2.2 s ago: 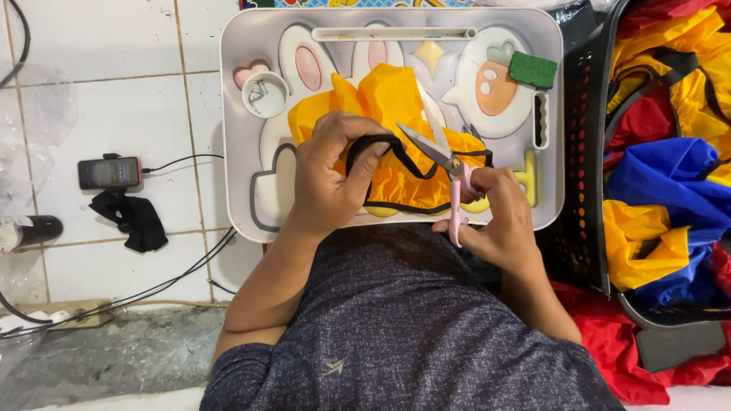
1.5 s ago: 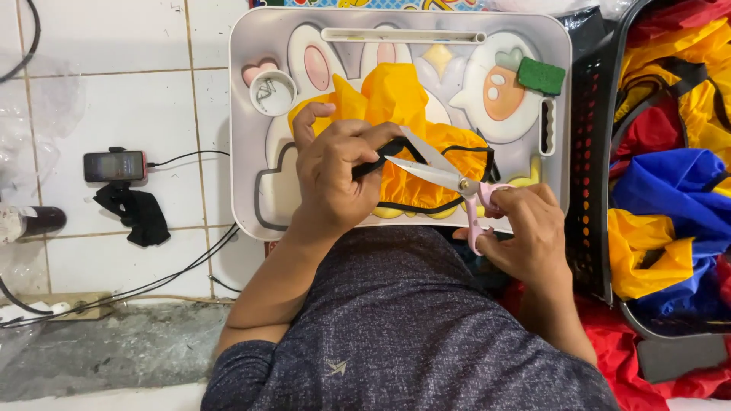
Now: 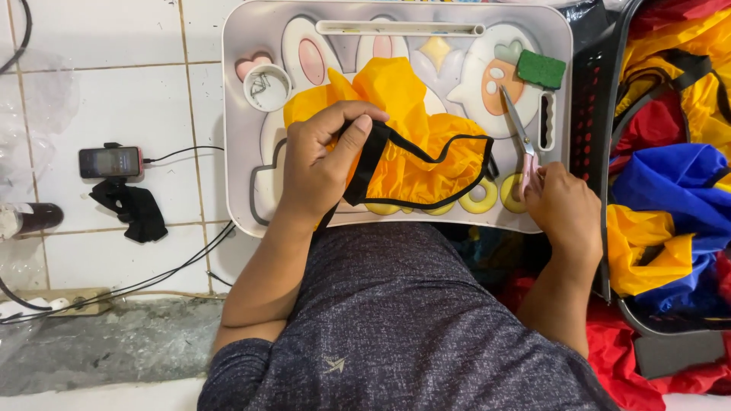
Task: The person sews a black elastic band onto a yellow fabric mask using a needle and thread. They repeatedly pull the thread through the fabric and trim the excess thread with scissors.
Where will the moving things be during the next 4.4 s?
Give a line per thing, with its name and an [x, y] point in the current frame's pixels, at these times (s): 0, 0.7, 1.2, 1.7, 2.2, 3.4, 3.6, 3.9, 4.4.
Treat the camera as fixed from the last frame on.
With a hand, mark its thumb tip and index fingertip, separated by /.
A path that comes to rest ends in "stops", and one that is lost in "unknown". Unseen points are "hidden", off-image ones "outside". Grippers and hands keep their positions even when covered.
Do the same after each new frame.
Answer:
left hand: [369, 124]/[385, 120] [406, 149]/[401, 147] [398, 132]/[410, 150] [408, 154]/[409, 153] [409, 157]/[410, 151] [409, 157]/[419, 146] [402, 142]/[415, 137] [422, 154]/[421, 135] [405, 144]/[413, 137]
right hand: [529, 183]/[547, 179] [405, 160]/[425, 135] [441, 135]/[429, 149] [436, 139]/[435, 128] [420, 158]/[419, 144] [425, 142]/[427, 137] [422, 157]/[423, 142] stops

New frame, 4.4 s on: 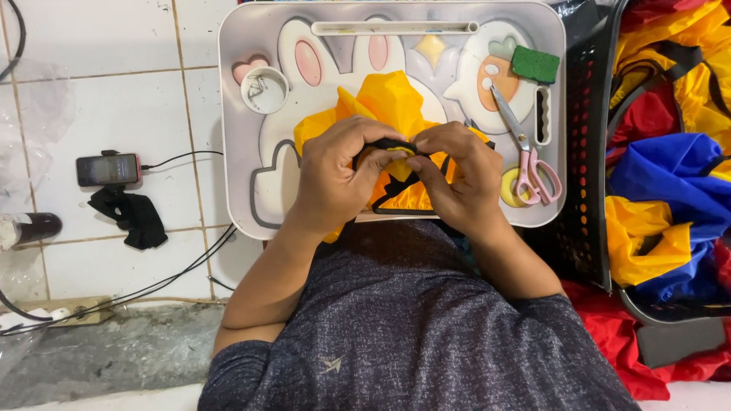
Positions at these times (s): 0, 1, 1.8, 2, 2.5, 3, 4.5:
yellow fabric with black elastic trim: [387, 142] [385, 134] [375, 115] [378, 114] [382, 134] stops
left hand: [394, 144]/[402, 137] [351, 120]/[358, 135] [352, 151]/[357, 172] [359, 130]/[370, 144] [338, 130]/[349, 153] [372, 140]/[377, 135] [354, 122]/[358, 144]
right hand: [412, 153]/[416, 141] [446, 124]/[457, 139] [476, 121]/[468, 134] [453, 125]/[457, 128] [466, 125]/[461, 131] [413, 134]/[423, 117] [396, 145]/[421, 122]

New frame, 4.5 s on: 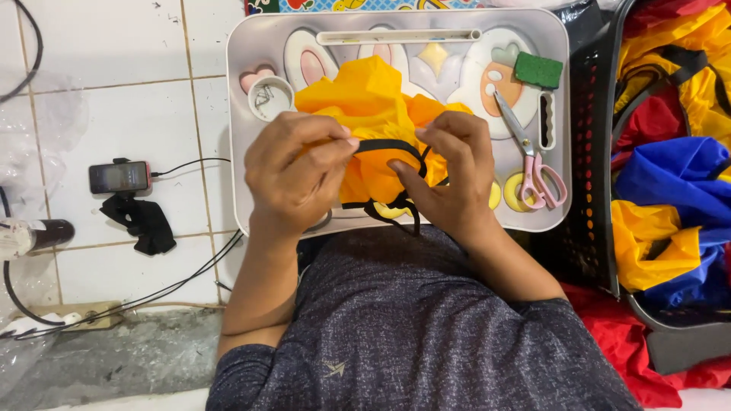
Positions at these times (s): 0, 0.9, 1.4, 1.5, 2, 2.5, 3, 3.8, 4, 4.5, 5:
yellow fabric with black elastic trim: [380, 135] [384, 137] [379, 146] [379, 145] [380, 142] [376, 137] [377, 139] [371, 140] [372, 135] [382, 133] [366, 130]
left hand: [353, 129]/[357, 150] [333, 127]/[342, 132] [313, 135]/[325, 144] [323, 160]/[342, 140] [349, 138]/[369, 144] [303, 122]/[312, 145] [323, 124]/[329, 147] [330, 140]/[337, 148] [365, 172]/[367, 164] [332, 138]/[346, 161] [319, 132]/[323, 156]
right hand: [396, 150]/[420, 127] [461, 140]/[456, 137] [455, 131]/[453, 130] [454, 129]/[452, 129] [417, 145]/[418, 125] [498, 126]/[490, 121] [481, 125]/[475, 134] [440, 145]/[443, 140] [424, 164]/[429, 143] [483, 143]/[478, 143] [473, 129]/[468, 127]

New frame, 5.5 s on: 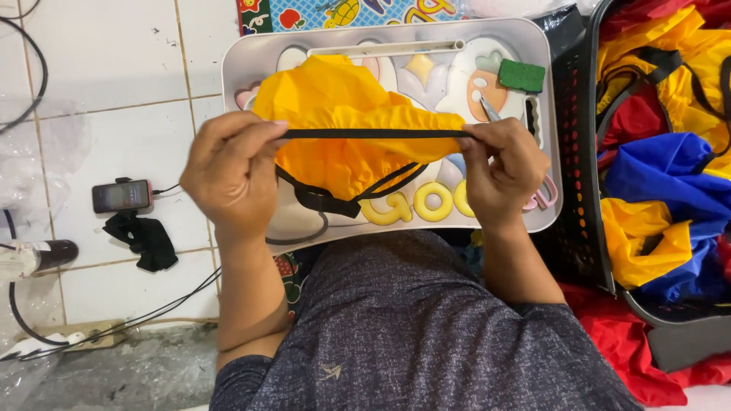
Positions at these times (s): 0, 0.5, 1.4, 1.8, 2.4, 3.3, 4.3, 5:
yellow fabric with black elastic trim: [348, 132] [347, 146] [347, 146] [354, 140] [359, 137] [384, 140] [378, 131] [381, 139]
left hand: [275, 122]/[285, 130] [305, 121]/[319, 136] [361, 151]/[368, 152] [364, 150]/[370, 152] [363, 144]/[360, 156] [327, 137]/[340, 157] [381, 163]/[388, 149] [372, 159]/[383, 149]
right hand: [463, 127]/[463, 126] [479, 129]/[483, 133] [434, 149]/[441, 126] [455, 131]/[458, 136] [438, 144]/[438, 142] [493, 128]/[491, 138] [419, 140]/[420, 136] [420, 150]/[416, 148]

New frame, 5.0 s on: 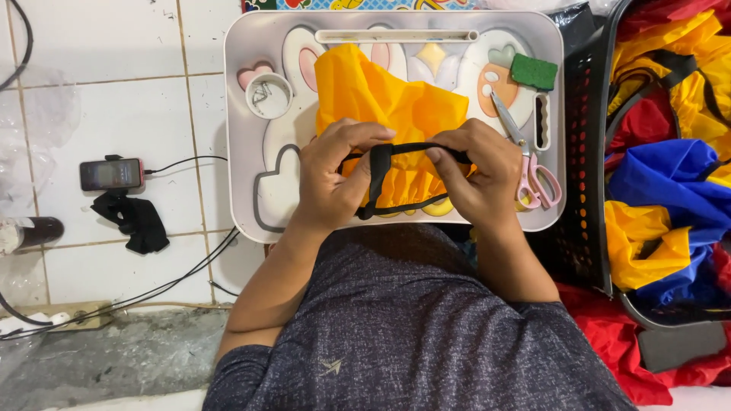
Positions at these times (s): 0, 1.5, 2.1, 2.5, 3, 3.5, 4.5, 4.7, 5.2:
yellow fabric with black elastic trim: [391, 130] [389, 131] [394, 129] [399, 129] [400, 126] [400, 126] [408, 136] [403, 136] [410, 135]
left hand: [381, 150]/[393, 140] [380, 138]/[394, 129] [398, 142]/[393, 114] [402, 137]/[398, 121] [402, 141]/[409, 129] [403, 145]/[409, 127] [397, 144]/[382, 128] [393, 142]/[376, 128] [392, 146]/[377, 131]
right hand: [431, 143]/[427, 140] [428, 135]/[423, 119] [409, 139]/[411, 132] [408, 144]/[411, 135] [420, 140]/[412, 136] [435, 134]/[428, 137] [526, 129]/[532, 124] [527, 167]/[540, 159] [527, 185]/[539, 171]

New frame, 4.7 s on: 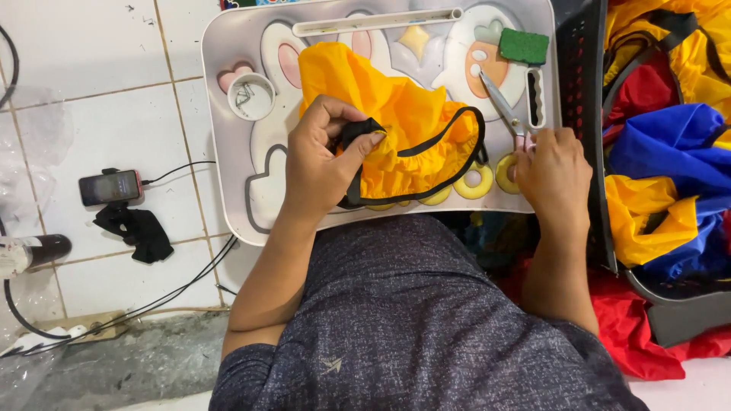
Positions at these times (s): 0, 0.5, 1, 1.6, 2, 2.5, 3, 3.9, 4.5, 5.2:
yellow fabric with black elastic trim: [388, 128] [395, 127] [389, 127] [377, 135] [374, 135] [372, 135] [369, 136] [373, 138] [382, 136] [390, 133]
pink-handled scissors: [516, 128] [522, 131] [523, 128] [475, 147] [429, 170] [427, 165] [427, 166] [497, 125] [531, 131] [528, 128]
left hand: [379, 135]/[360, 122] [378, 139]/[361, 125] [371, 140]/[356, 124] [369, 142]/[359, 124] [371, 149]/[363, 127] [374, 162]/[370, 138] [372, 165]/[367, 143] [374, 158]/[368, 139] [379, 159]/[377, 139] [367, 138]/[378, 145]
right hand: [524, 152]/[538, 143] [526, 170]/[538, 155] [523, 174]/[538, 163] [471, 214]/[482, 171] [438, 223]/[453, 180] [441, 206]/[450, 178] [457, 193]/[453, 178] [476, 174]/[495, 151] [536, 172]/[543, 164] [516, 150]/[534, 140]

